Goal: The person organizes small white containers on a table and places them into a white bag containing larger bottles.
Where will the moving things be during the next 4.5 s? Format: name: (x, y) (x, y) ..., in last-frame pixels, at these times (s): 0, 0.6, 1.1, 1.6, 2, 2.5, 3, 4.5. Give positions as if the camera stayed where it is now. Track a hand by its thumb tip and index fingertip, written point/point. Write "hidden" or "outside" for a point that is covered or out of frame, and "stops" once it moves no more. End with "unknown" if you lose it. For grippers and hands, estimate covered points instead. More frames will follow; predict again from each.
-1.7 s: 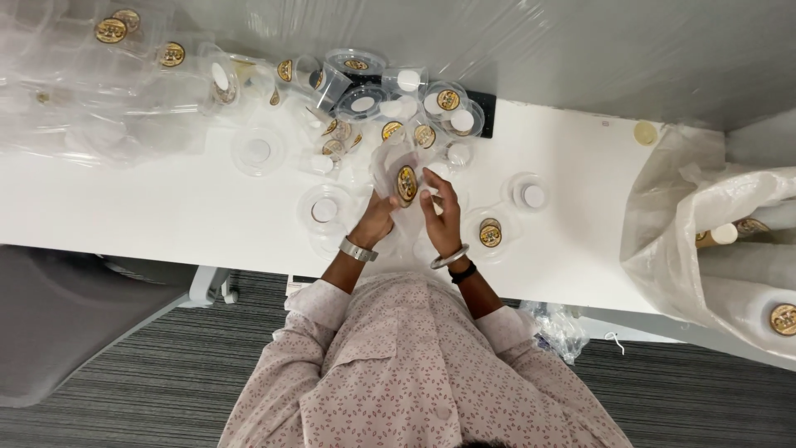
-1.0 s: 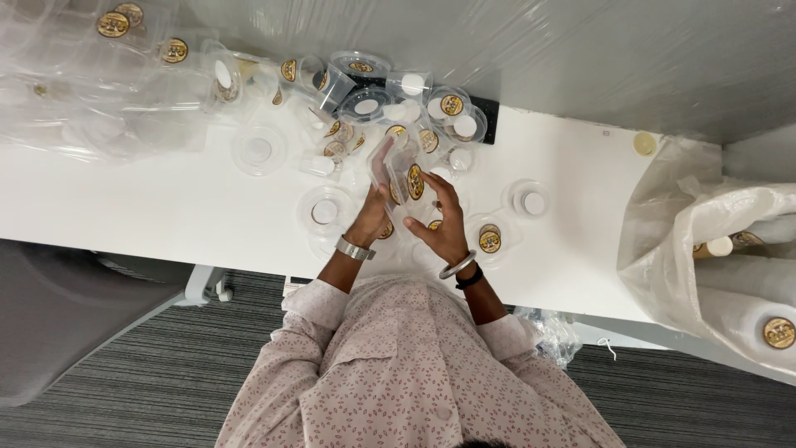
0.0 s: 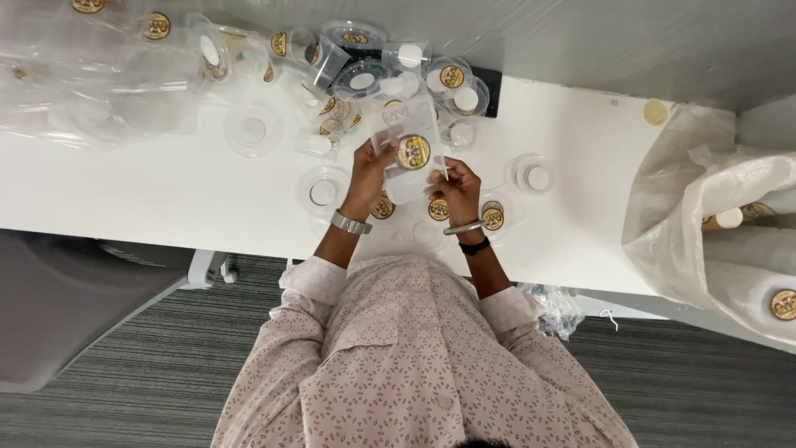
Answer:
clear rectangular lid with sticker: (412, 152) (350, 135) (322, 134) (291, 142) (298, 143) (314, 146) (322, 146) (336, 149)
clear round lid with sticker: (439, 209) (446, 200) (510, 152) (508, 161) stops
clear round lid with sticker: (382, 207) (382, 207) (382, 207) (389, 193) (481, 146) (579, 146) stops
clear round lid with sticker: hidden hidden hidden hidden (389, 199) (390, 195) (452, 189) (423, 174)
left hand: (391, 143)/(400, 133) (348, 145)/(348, 140) (319, 145)/(318, 140) (287, 152)/(286, 145) (293, 153)/(294, 146) (309, 154)/(311, 146) (316, 153)/(319, 145) (321, 151)/(332, 147)
right hand: (434, 172)/(437, 160) (430, 235)/(433, 218) (484, 186)/(487, 180) (402, 222)/(401, 217) (451, 187)/(457, 182) (404, 224)/(398, 218) (454, 196)/(459, 192) (377, 242)/(372, 214)

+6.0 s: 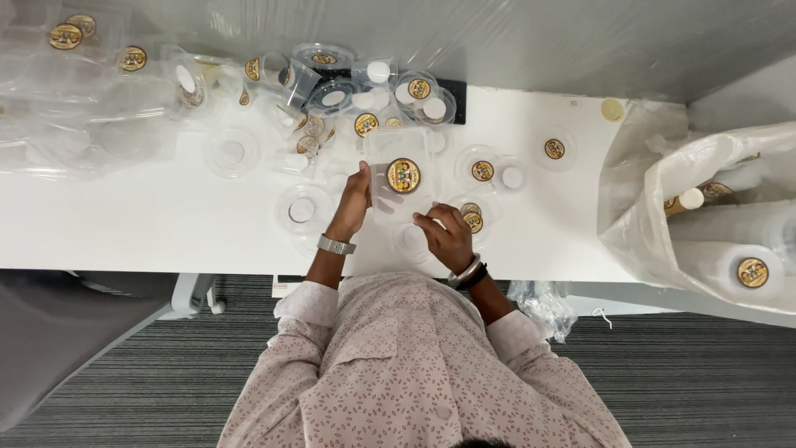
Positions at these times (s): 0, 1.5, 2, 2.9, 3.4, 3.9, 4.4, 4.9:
clear rectangular lid with sticker: (402, 175) (401, 203) (400, 204) (444, 181) (414, 203) (409, 188) stops
clear rectangular lid with sticker: (402, 178) (401, 203) (400, 204) (445, 181) (415, 203) (410, 191) stops
clear rectangular lid with sticker: (366, 124) (366, 124) (366, 124) (366, 124) (434, 176) (419, 184) (419, 187) (419, 192)
left hand: (362, 163)/(382, 185) (388, 211)/(387, 208) (389, 213)/(387, 214) (432, 186)/(422, 176) (414, 171)/(398, 153) (397, 154)/(394, 158) (397, 158)/(391, 174) (397, 163)/(394, 170)
right hand: (421, 220)/(417, 215) (420, 223)/(416, 221) (421, 225)/(417, 219) (452, 213)/(454, 205) (439, 212)/(436, 200) (429, 216)/(424, 204) (422, 217)/(420, 209) (433, 213)/(422, 211)

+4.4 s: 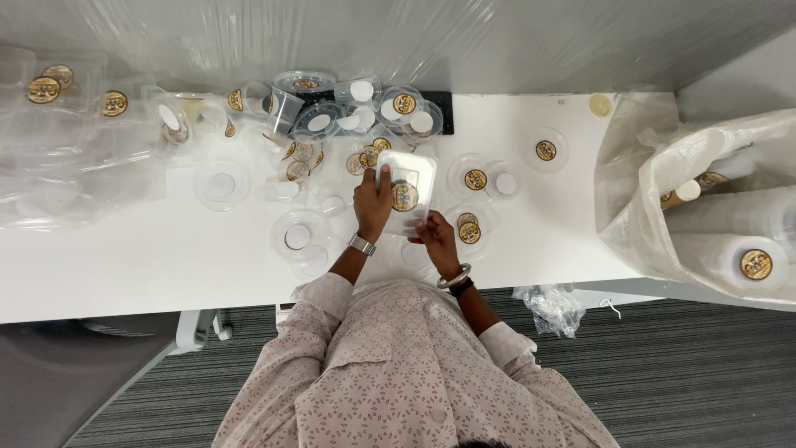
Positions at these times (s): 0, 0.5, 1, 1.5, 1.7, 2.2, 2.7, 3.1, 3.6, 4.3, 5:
clear rectangular lid with sticker: (403, 195) (404, 198) (403, 202) (410, 211) (409, 211) (403, 215) (406, 211) (409, 241) (404, 247) (399, 245) (386, 222)
clear rectangular lid with sticker: (403, 197) (404, 198) (403, 202) (410, 211) (409, 211) (403, 215) (409, 213) (410, 241) (408, 247) (405, 247) (430, 227)
clear rectangular lid with sticker: (404, 193) (405, 197) (405, 200) (415, 209) (414, 209) (409, 211) (411, 206) (415, 236) (414, 242) (405, 241) (392, 217)
left hand: (387, 166)/(383, 183) (387, 171)/(385, 179) (387, 176)/(389, 176) (394, 187)/(390, 192) (393, 185)/(388, 193) (393, 182)/(397, 193) (403, 184)/(412, 182) (407, 211)/(421, 196) (421, 206)/(424, 202) (410, 202)/(415, 201) (386, 182)/(396, 175)
right hand: (418, 221)/(415, 214) (428, 216)/(418, 216) (430, 212)/(428, 203) (442, 202)/(445, 193) (444, 201)/(443, 192) (443, 189)/(441, 172) (436, 171)/(441, 159) (426, 204)/(428, 198) (422, 203)/(422, 193) (425, 205)/(425, 196) (462, 199)/(466, 189)

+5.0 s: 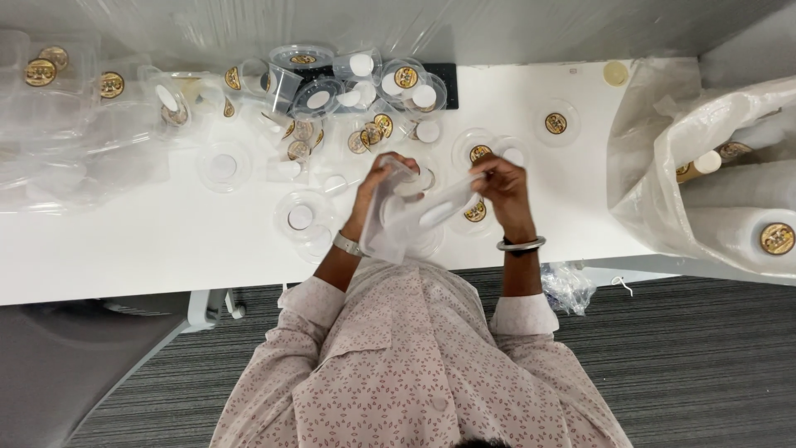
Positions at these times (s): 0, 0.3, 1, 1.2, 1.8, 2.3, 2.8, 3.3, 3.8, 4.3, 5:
clear rectangular lid with sticker: (391, 209) (377, 175) (389, 128) (416, 128) (415, 129) (431, 135) (359, 113) (361, 131) (391, 158) (407, 167) (418, 169)
clear rectangular lid with sticker: (435, 214) (484, 153) (475, 132) (460, 137) (441, 155) (440, 146) (446, 158) (493, 136) (518, 126) (411, 167) (418, 169)
clear rectangular lid with sticker: (391, 209) (377, 175) (389, 128) (416, 128) (415, 129) (431, 135) (359, 113) (361, 131) (391, 158) (407, 167) (418, 169)
left hand: (389, 168)/(400, 160) (349, 129)/(368, 120) (356, 92)/(371, 96) (362, 101)/(371, 123) (358, 98)/(367, 118) (378, 136)/(386, 147) (308, 121)/(324, 126) (298, 124)/(312, 122) (332, 124)/(344, 121) (342, 115)/(369, 115) (355, 119)/(394, 127)
right hand: (468, 184)/(472, 175) (548, 157)/(557, 153) (530, 153)/(542, 144) (502, 157)/(508, 146) (490, 160)/(497, 145) (494, 153)/(498, 137) (507, 160)/(512, 145) (559, 156)/(569, 144) (572, 173)/(586, 170) (462, 203)/(462, 210) (437, 214)/(450, 169)

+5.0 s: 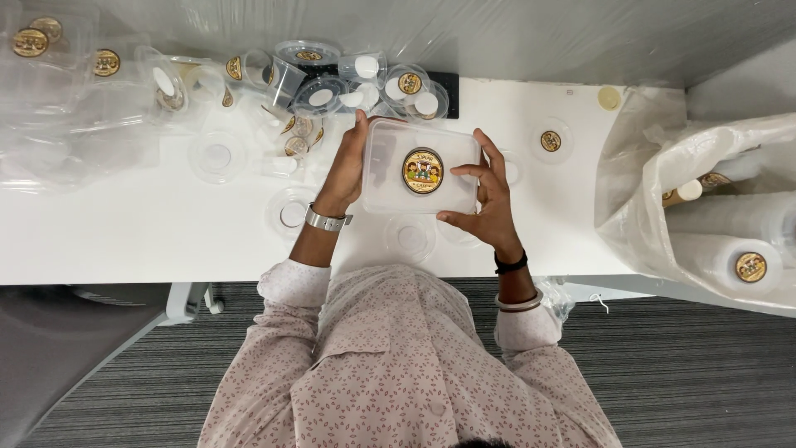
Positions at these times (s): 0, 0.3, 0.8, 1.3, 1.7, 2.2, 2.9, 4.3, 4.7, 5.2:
clear rectangular lid with sticker: (422, 169) (421, 169) (413, 183) (413, 185) (459, 201) (535, 271) (672, 284) (675, 221) (670, 224) (677, 220)
clear rectangular lid with sticker: (422, 169) (421, 169) (413, 183) (413, 185) (459, 201) (535, 271) (672, 284) (675, 221) (670, 224) (677, 220)
clear rectangular lid with sticker: (422, 169) (421, 169) (413, 183) (413, 185) (459, 201) (535, 271) (672, 284) (675, 221) (670, 224) (677, 220)
left hand: (363, 114)/(401, 125) (380, 125)/(398, 124) (381, 158)/(393, 158) (381, 168)/(393, 159) (434, 173)/(432, 172) (538, 236)/(538, 232) (675, 237)/(673, 226) (736, 199)/(727, 145) (711, 193)/(712, 183) (745, 223)/(762, 202)
right hand: (438, 215)/(454, 172) (441, 219)/(452, 175) (440, 221)/(440, 179) (466, 179)/(457, 151) (493, 216)/(503, 202) (578, 278)/(571, 271) (703, 299)/(692, 293) (692, 223)/(699, 220) (688, 236)/(692, 238) (692, 237)/(704, 226)

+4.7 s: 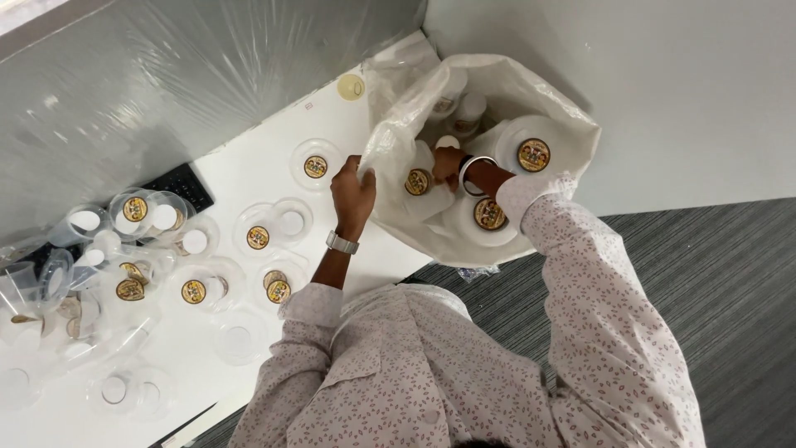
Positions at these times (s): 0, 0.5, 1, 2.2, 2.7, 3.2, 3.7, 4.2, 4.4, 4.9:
clear rectangular lid with sticker: (419, 182) (423, 175) (426, 184) (408, 196) (406, 200) (415, 204) (413, 196) (409, 198) (406, 196) (409, 190)
clear rectangular lid with sticker: (419, 182) (423, 175) (426, 184) (408, 196) (406, 200) (415, 204) (413, 196) (409, 198) (406, 196) (409, 190)
clear rectangular lid with sticker: (419, 182) (423, 175) (426, 184) (408, 196) (406, 200) (415, 204) (413, 196) (409, 198) (406, 196) (409, 190)
left hand: (370, 169)/(365, 160) (398, 184)/(388, 163) (429, 164)/(441, 151) (431, 175)/(425, 173) (422, 168)/(418, 166) (430, 215)/(432, 184) (431, 213)/(436, 202) (400, 210)/(400, 195) (393, 200)/(389, 189) (403, 192)/(396, 179)
right hand: (439, 182)/(446, 179) (443, 181)/(449, 161) (444, 188)/(446, 169) (410, 247)/(426, 228) (473, 239)/(489, 226) (470, 236)/(486, 223) (468, 240)/(485, 227) (459, 233)/(481, 220) (408, 219)/(417, 199) (404, 213)/(404, 214)

